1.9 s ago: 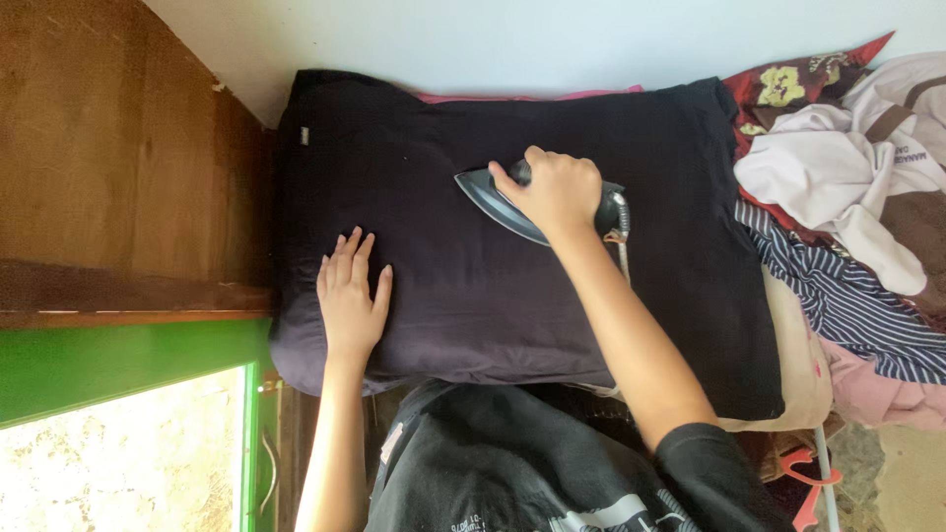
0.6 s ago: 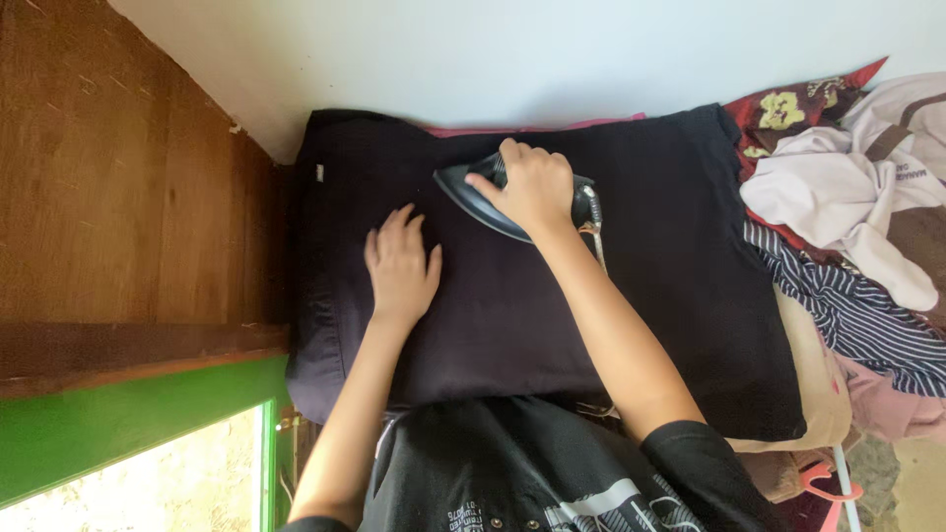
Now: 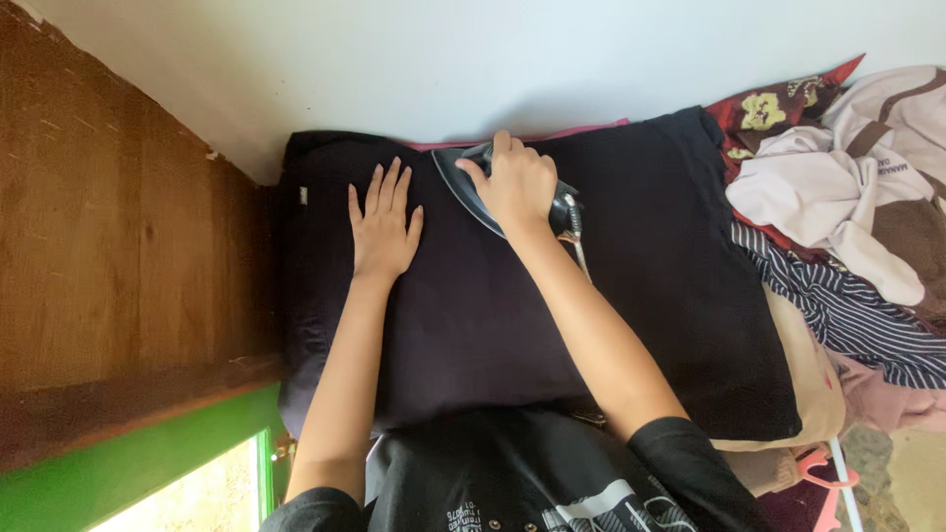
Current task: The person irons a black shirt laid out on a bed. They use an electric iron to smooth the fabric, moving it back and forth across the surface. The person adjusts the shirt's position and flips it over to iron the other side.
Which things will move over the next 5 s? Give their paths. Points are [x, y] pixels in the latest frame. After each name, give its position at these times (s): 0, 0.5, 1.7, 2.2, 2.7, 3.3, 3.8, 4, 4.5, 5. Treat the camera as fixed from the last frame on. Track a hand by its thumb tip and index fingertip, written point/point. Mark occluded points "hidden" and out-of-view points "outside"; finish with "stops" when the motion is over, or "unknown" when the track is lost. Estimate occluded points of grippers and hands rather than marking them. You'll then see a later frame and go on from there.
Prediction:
dark gray electric iron: [506, 189] [568, 197] [699, 198] [677, 233] [655, 281] [664, 307] [661, 328] [664, 326] [662, 317] [632, 357]
left hand: [419, 210]/[405, 170] [420, 207]/[406, 167] [421, 227]/[406, 188] [383, 321]/[359, 284] [382, 349]/[360, 309] [376, 377]/[351, 340] [373, 385]/[360, 353] stops
right hand: [459, 162]/[504, 155] [528, 165]/[566, 153] [677, 145]/[723, 158] [651, 181]/[682, 197] [622, 252]/[644, 254] [644, 243]/[668, 267] [634, 315]/[656, 326] [637, 298]/[658, 310] [623, 281]/[644, 291] [583, 367]/[624, 347]

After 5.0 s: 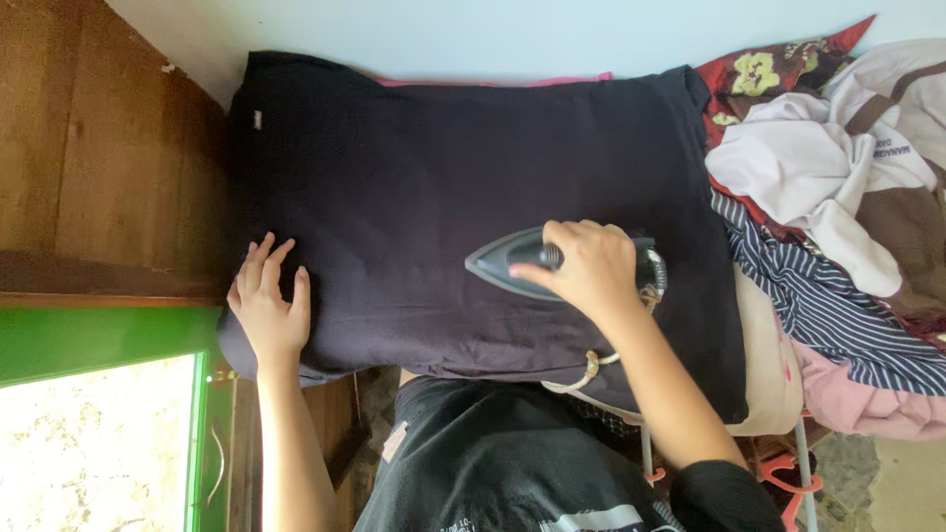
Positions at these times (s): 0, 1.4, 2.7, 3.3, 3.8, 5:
dark gray electric iron: [563, 265] [505, 220] [411, 226] [378, 254] [348, 217] [466, 200]
left hand: [302, 270]/[289, 244] [298, 265]/[286, 240] [294, 268]/[282, 244] [276, 270]/[271, 245] [277, 269]/[265, 237] [279, 261]/[255, 233]
right hand: [514, 270]/[557, 254] [457, 214]/[489, 192] [359, 241]/[393, 200] [332, 290]/[348, 250] [287, 218]/[315, 191] [420, 211]/[443, 178]

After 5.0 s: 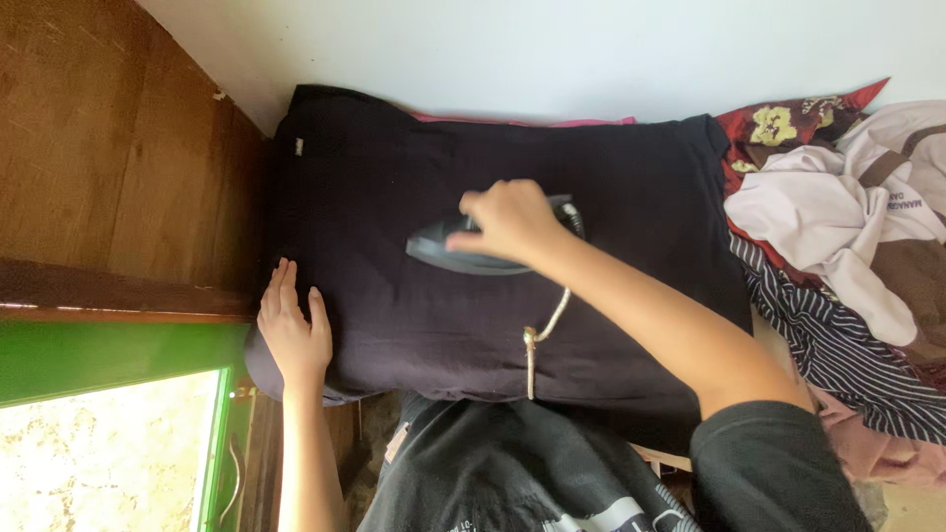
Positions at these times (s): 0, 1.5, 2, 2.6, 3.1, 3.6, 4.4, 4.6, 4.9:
dark gray electric iron: [497, 238] [715, 296] [709, 308] [699, 268] [690, 230] [681, 249] [684, 212] [665, 248] [659, 256]
left hand: [312, 290]/[291, 262] [498, 307]/[487, 263] [500, 306]/[489, 262] [503, 305]/[490, 262] [495, 303]/[487, 261] [491, 280]/[478, 228] [437, 215]/[428, 172] stops
right hand: [452, 247]/[475, 216] [691, 253]/[740, 256] [663, 294]/[719, 284] [656, 242]/[705, 236] [663, 179]/[710, 184] [681, 201]/[720, 202] [695, 159]/[729, 166] [670, 199]/[700, 202] [664, 204]/[697, 208]

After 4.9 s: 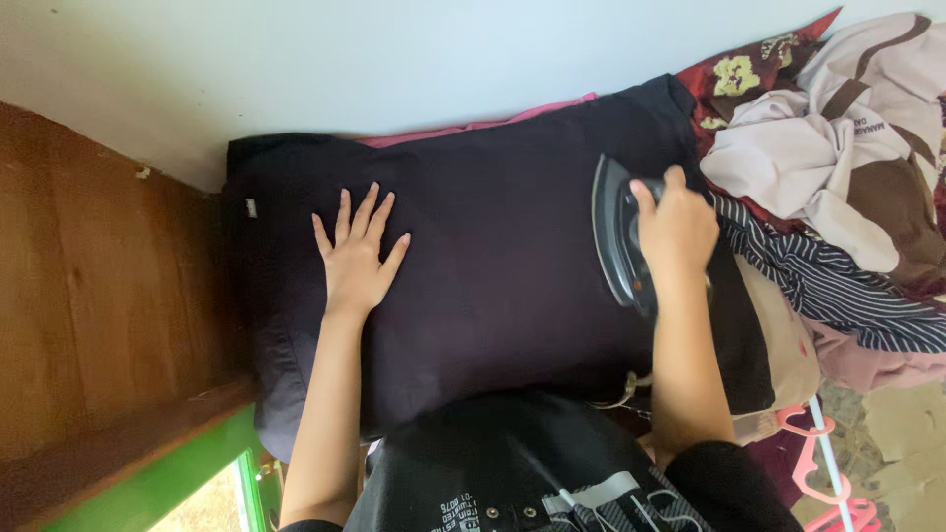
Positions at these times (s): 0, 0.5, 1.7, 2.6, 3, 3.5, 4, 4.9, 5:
dark gray electric iron: [640, 236] [624, 187] [599, 193] [551, 160] [507, 171] [451, 178] [420, 189] [337, 203] [330, 201]
left hand: [407, 238]/[388, 194] [404, 239]/[386, 196] [378, 216]/[339, 179] [309, 245]/[263, 214] [309, 242]/[259, 210] [306, 243]/[258, 211] [306, 243]/[257, 211] [276, 254]/[233, 215] [277, 255]/[229, 217]
right hand: [636, 185]/[670, 182] [618, 136]/[650, 135] [554, 161]/[601, 153] [499, 141]/[548, 122] [461, 189]/[501, 153] [405, 201]/[443, 163] [368, 216]/[400, 176] [279, 221]/[321, 189] [266, 208]/[316, 187]

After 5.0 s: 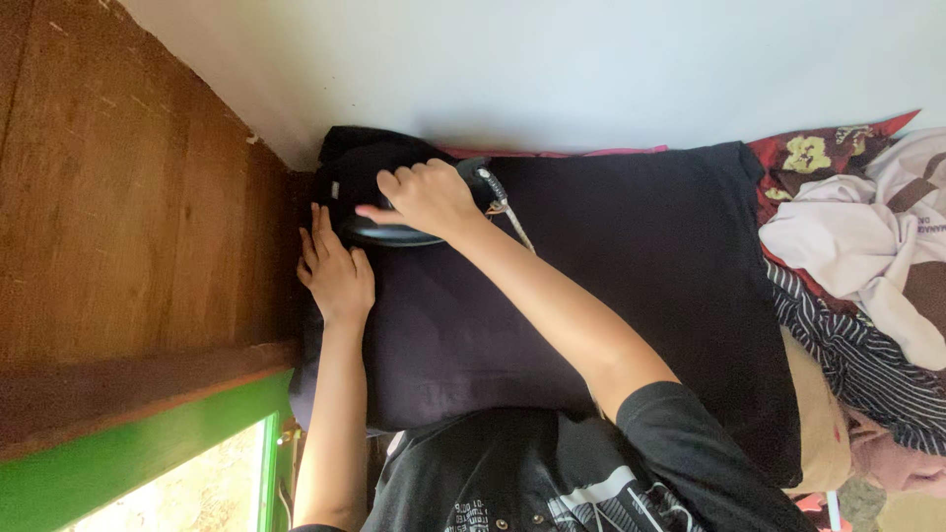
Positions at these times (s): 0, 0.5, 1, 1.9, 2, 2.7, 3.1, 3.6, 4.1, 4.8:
dark gray electric iron: [418, 208] [428, 212] [600, 221] [726, 227] [726, 229] [738, 378] [722, 357] [695, 378] [660, 351] [571, 315]
left hand: [354, 251]/[320, 209] [357, 247]/[343, 204] [366, 248]/[350, 208] [377, 259]/[377, 225] [400, 284]/[380, 253] [383, 342]/[361, 312] [382, 339]/[360, 314] [382, 354]/[356, 317] [383, 365]/[354, 325] [372, 366]/[344, 327]
right hand: [360, 206]/[408, 193] [367, 208]/[405, 198] [566, 171]/[606, 181] [711, 167]/[746, 184] [713, 167]/[745, 176] [691, 374]/[718, 365] [683, 305]/[720, 316] [653, 364]/[696, 368] [619, 336]/[653, 343] [529, 271]/[557, 281]

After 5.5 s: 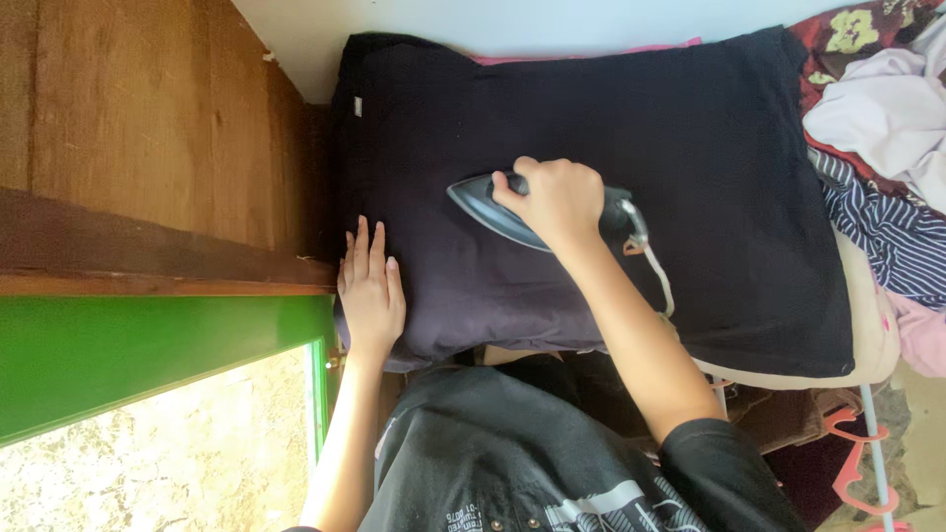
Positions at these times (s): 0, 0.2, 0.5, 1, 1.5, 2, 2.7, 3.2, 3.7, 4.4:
dark gray electric iron: [542, 211] [516, 234] [484, 236] [458, 235] [543, 153] [559, 146] [572, 187] [610, 270] [680, 244] [682, 181]
left hand: [390, 260]/[378, 225] [388, 261]/[376, 226] [390, 261]/[376, 225] [384, 266]/[361, 221] [391, 263]/[368, 223] [398, 260]/[370, 224] [401, 262]/[369, 224] [508, 252]/[508, 210] [521, 258]/[514, 213] [598, 241]/[573, 194]
right hand: [494, 175]/[525, 183] [472, 243]/[508, 238] [434, 228]/[474, 223] [416, 284]/[432, 238] [491, 110]/[544, 104] [507, 139]/[552, 119] [520, 179]/[550, 160] [555, 271]/[589, 254] [636, 222]/[676, 218] [627, 171]/[675, 161]

